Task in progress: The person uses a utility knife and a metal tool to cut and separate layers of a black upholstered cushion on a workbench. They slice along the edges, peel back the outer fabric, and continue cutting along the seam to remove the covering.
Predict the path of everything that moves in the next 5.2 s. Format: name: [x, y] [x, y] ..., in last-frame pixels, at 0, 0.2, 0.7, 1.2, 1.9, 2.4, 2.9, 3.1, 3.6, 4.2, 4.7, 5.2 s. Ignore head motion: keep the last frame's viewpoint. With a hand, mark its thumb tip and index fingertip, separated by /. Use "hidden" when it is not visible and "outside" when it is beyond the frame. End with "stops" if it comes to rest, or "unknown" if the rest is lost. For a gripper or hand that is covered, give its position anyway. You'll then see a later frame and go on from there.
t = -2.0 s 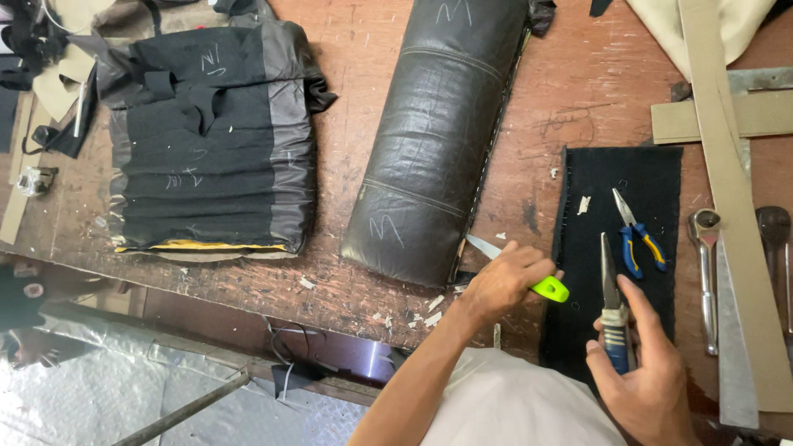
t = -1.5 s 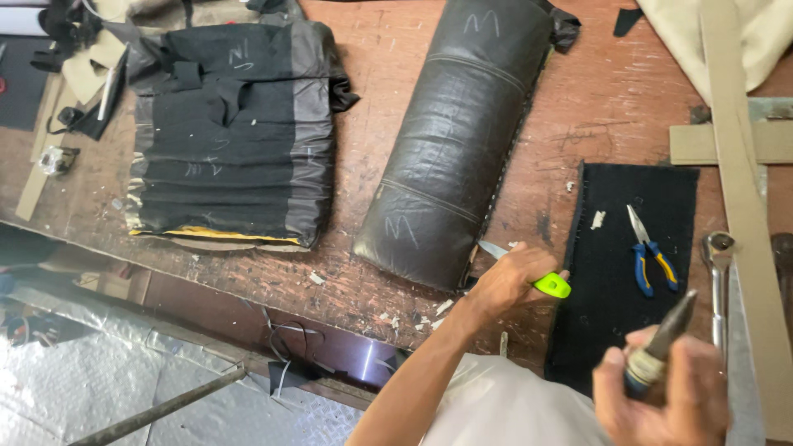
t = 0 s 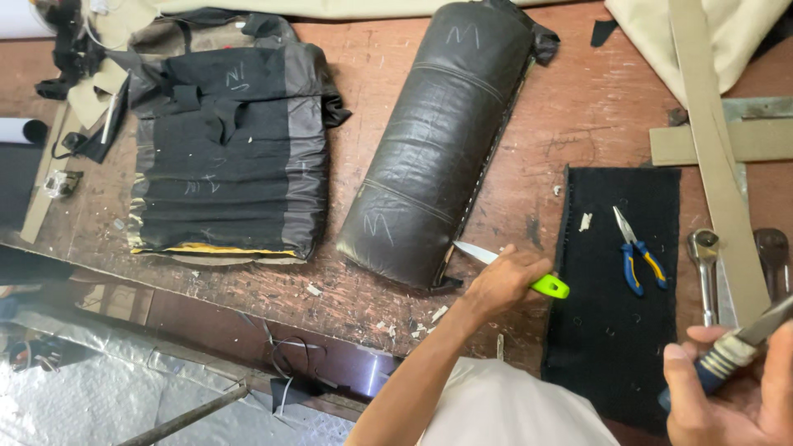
long-nose pliers with taped dark blue handles: [731, 352] [715, 349] [704, 351] [685, 346] [675, 353] [662, 345] [648, 336] [642, 333] [636, 333] [642, 328] [654, 323] [640, 327]
left hand: [547, 296]/[546, 275] [547, 297]/[547, 277] [543, 295]/[546, 273] [540, 290]/[539, 271] [539, 294]/[549, 264] [540, 281]/[543, 255] [530, 269]/[537, 248] [539, 280]/[542, 266] [534, 286]/[541, 267] [534, 277]/[535, 261] [542, 274]/[536, 261] [539, 273]/[538, 261]
right hand: [674, 356]/[763, 332] [658, 360]/[741, 318] [658, 369]/[747, 320] [640, 366]/[713, 310] [627, 349]/[684, 314] unknown

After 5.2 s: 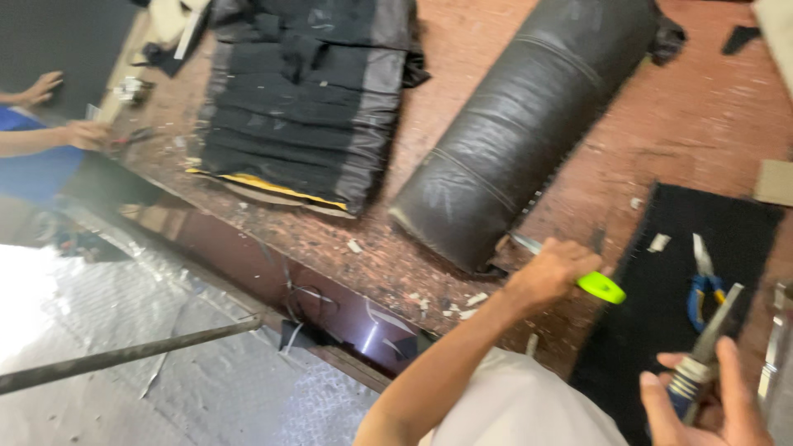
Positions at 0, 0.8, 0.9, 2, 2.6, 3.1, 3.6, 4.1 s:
knife with lime-green handle: [569, 268] [564, 264] [556, 254] [533, 217] [564, 288] [571, 263] [572, 256] [556, 258]
long-nose pliers with taped dark blue handles: [696, 365] [694, 366] [689, 361] [565, 235] [678, 344] [781, 367] [645, 299] [699, 371]
left hand: [597, 284]/[600, 271] [596, 279]/[594, 271] [592, 260]/[578, 262] [561, 212]/[553, 211] [592, 317]/[599, 311] [599, 280]/[608, 267] [598, 277]/[614, 250] [579, 285]/[590, 266]
right hand: [655, 381]/[726, 342] [649, 381]/[716, 339] [645, 370]/[707, 326] [574, 259]/[569, 200] [656, 359]/[692, 316] [689, 359]/outside [624, 340]/[670, 279] [654, 357]/[734, 337]

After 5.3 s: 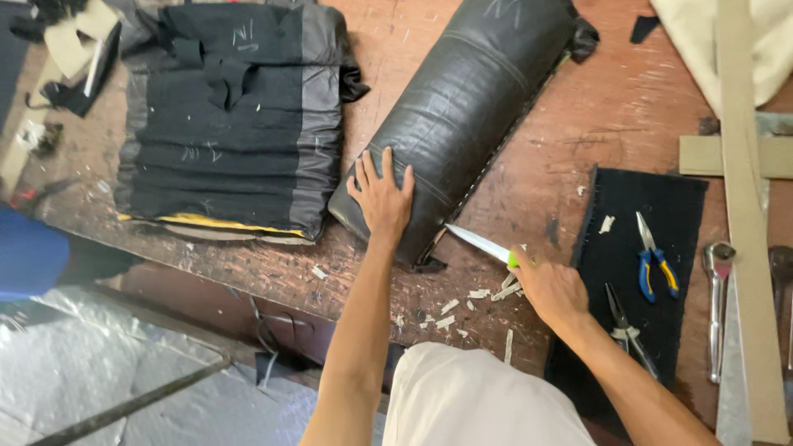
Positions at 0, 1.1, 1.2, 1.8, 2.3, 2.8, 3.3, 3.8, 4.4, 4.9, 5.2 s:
knife with lime-green handle: [499, 253] [506, 268] [506, 269] [527, 294] [525, 299] [520, 298] [511, 298] [526, 304] [532, 298] [525, 310] [533, 291]
long black leather cushion: [456, 119] [456, 115] [458, 115] [468, 143] [464, 150] [465, 154] [467, 148] stops
left hand: [409, 168]/[385, 146] [405, 170]/[384, 151] [399, 163]/[375, 149] [408, 187]/[380, 173] [413, 182]/[388, 168] [417, 190]/[395, 175] [418, 191]/[395, 177] [419, 189]/[398, 175] [417, 189]/[395, 176] [413, 187]/[391, 173] [412, 185]/[390, 170]
right hand: [513, 271]/[518, 249] [517, 296]/[516, 274] [522, 297]/[522, 276] [543, 320]/[547, 298] [541, 322]/[541, 298] [538, 327]/[538, 304] [528, 333]/[527, 306] [550, 328]/[546, 311] [558, 322]/[547, 310] [557, 325]/[537, 319] [550, 320]/[553, 295]

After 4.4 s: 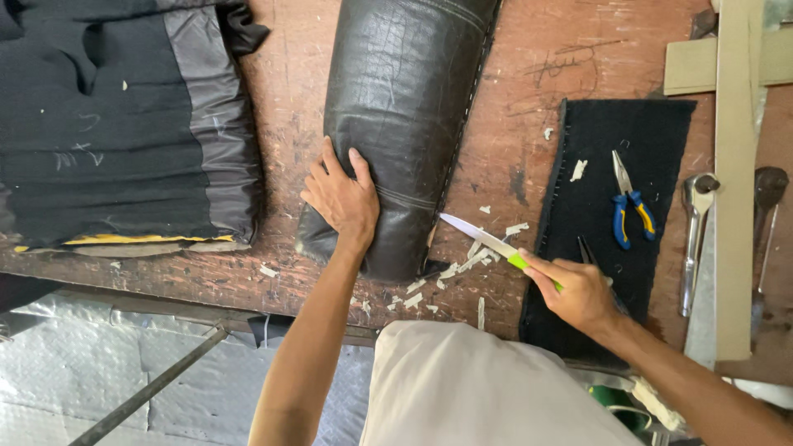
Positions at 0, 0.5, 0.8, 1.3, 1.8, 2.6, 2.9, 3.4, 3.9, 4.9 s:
knife with lime-green handle: [502, 249] [495, 262] [499, 254] [498, 251] [493, 250] [496, 251] [502, 268] [507, 266] [500, 256] [494, 245]
right hand: [530, 272]/[518, 257] [529, 275]/[509, 269] [519, 285]/[521, 256] [514, 279]/[516, 249] [511, 286]/[511, 258] [520, 286]/[517, 257] [526, 293]/[521, 271] [530, 274]/[511, 267] [525, 271]/[511, 257] [510, 269]/[513, 241]

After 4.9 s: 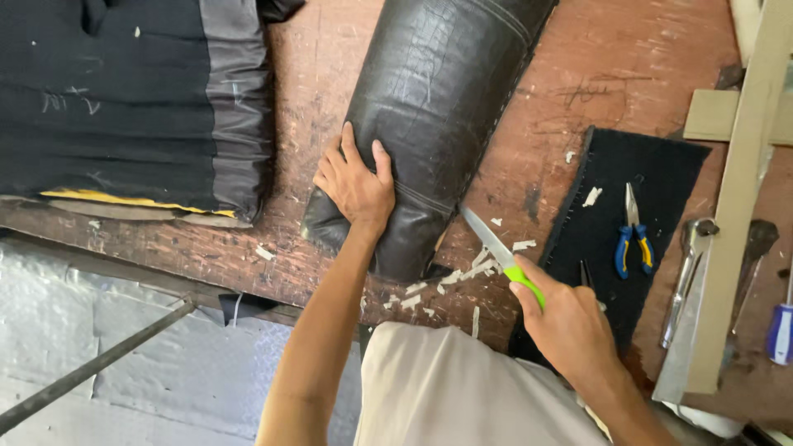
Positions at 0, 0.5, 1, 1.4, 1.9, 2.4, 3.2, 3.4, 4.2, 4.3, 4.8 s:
knife with lime-green handle: [504, 259] [504, 256] [501, 261] [500, 262] [498, 258] [503, 276] [504, 273] [498, 269] [487, 298] [483, 299] [476, 283]
long black leather cushion: [441, 97] [439, 94] [438, 94] [438, 93] [438, 94] [433, 91] [434, 87] [433, 85] [396, 71] [397, 72] [406, 63]
left hand: [378, 144]/[346, 123] [379, 142]/[346, 123] [378, 145]/[347, 125] [378, 144]/[346, 123] [380, 149]/[348, 128] [375, 138]/[344, 119] [372, 131]/[342, 114] [374, 131]/[342, 114] [324, 93]/[293, 70] [324, 94]/[295, 72] [369, 63]/[328, 27]
right hand: [518, 285]/[523, 257] [514, 282]/[520, 253] [509, 287]/[515, 261] [507, 291]/[514, 264] [503, 289]/[511, 262] [510, 308]/[519, 276] [511, 314]/[528, 280] [507, 303]/[517, 272] [494, 334]/[507, 299] [489, 337]/[503, 303] [475, 324]/[491, 290]

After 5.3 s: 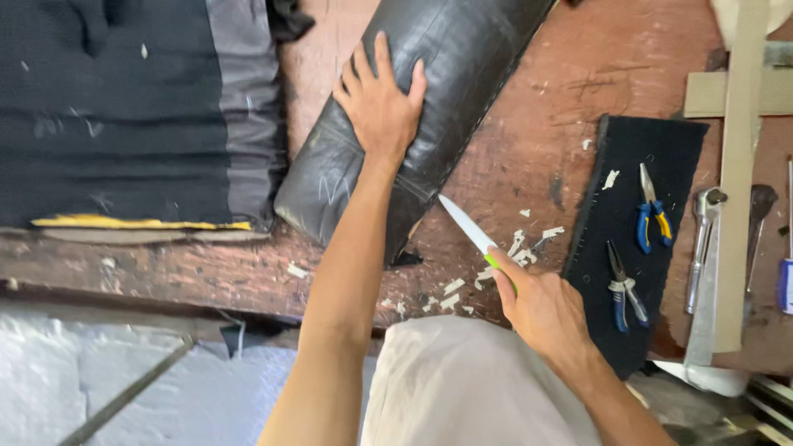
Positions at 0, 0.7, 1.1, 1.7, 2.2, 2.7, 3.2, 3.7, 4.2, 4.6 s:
long black leather cushion: [421, 89] [410, 113] [407, 113] [404, 118] [403, 123] [405, 118] [412, 110] stops
left hand: [418, 65]/[377, 34] [426, 74]/[390, 65] [425, 71]/[387, 61] [428, 73]/[391, 67] [426, 79]/[392, 78] [423, 76]/[386, 71] [419, 73]/[377, 42] [420, 72]/[378, 42] [419, 73]/[378, 49] [418, 73]/[378, 53]

